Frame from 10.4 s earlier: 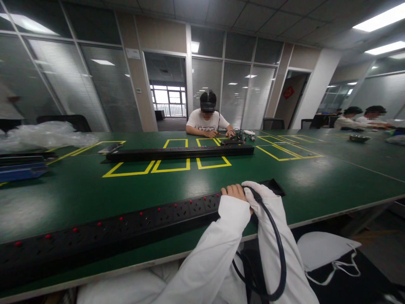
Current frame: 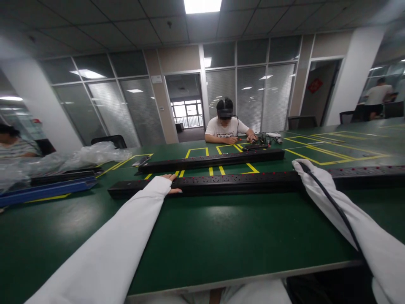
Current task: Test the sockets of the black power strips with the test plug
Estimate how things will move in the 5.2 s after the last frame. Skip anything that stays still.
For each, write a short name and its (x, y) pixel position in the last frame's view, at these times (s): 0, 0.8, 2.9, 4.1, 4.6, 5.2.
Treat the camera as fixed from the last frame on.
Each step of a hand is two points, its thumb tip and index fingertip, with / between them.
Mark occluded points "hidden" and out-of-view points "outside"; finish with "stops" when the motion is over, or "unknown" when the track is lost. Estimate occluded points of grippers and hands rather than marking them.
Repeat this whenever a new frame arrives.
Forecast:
black test plug with cable: (303, 167) (293, 156) (333, 176) stops
long black power strip: (247, 183) (252, 166) stops
long black power strip: (212, 160) (212, 160) (211, 158) (200, 159) (198, 184) (196, 193)
left hand: (182, 190)/(176, 179) (197, 176)/(189, 168) (182, 163)/(182, 158) (168, 160)/(168, 158) (153, 191)/(152, 181) (161, 205)/(158, 185)
right hand: (297, 164)/(300, 163) (291, 150)/(296, 153) (234, 159)/(232, 154) (238, 160)/(234, 151) (244, 183)/(236, 170) (242, 187)/(238, 174)

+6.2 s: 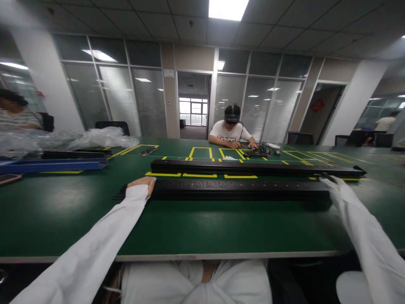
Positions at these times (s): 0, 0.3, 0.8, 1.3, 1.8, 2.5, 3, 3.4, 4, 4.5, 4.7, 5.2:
black test plug with cable: (272, 186) (257, 185) (232, 182) (229, 187) (230, 187) (225, 186) (219, 191) (212, 200) (210, 206) (207, 212) (208, 210) (209, 219)
long black power strip: (256, 195) (274, 198) (282, 199) (282, 199) (284, 198) (283, 199) (279, 202) (275, 212) (275, 215) (271, 220) (272, 220) (270, 226)

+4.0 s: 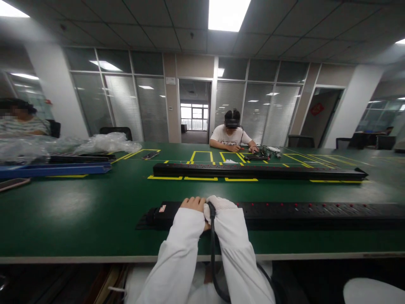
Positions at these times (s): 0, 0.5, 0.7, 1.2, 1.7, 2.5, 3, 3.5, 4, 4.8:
black test plug with cable: (211, 209) (210, 214) (210, 212) (210, 222) stops
long black power strip: (275, 215) (272, 221) (272, 220) (270, 225) stops
left hand: (205, 217)/(205, 202) (202, 221)/(203, 207) (203, 224)/(204, 207) (203, 226)/(203, 208) (203, 222)/(204, 206) (202, 222)/(205, 208) stops
right hand: (206, 213)/(209, 206) (206, 220)/(209, 214) (206, 220)/(209, 214) (209, 214)/(211, 216) (209, 217)/(208, 212) (205, 221)/(211, 212) (206, 222)/(213, 212) (206, 221)/(213, 211) (206, 224)/(213, 213) (207, 221)/(213, 211)

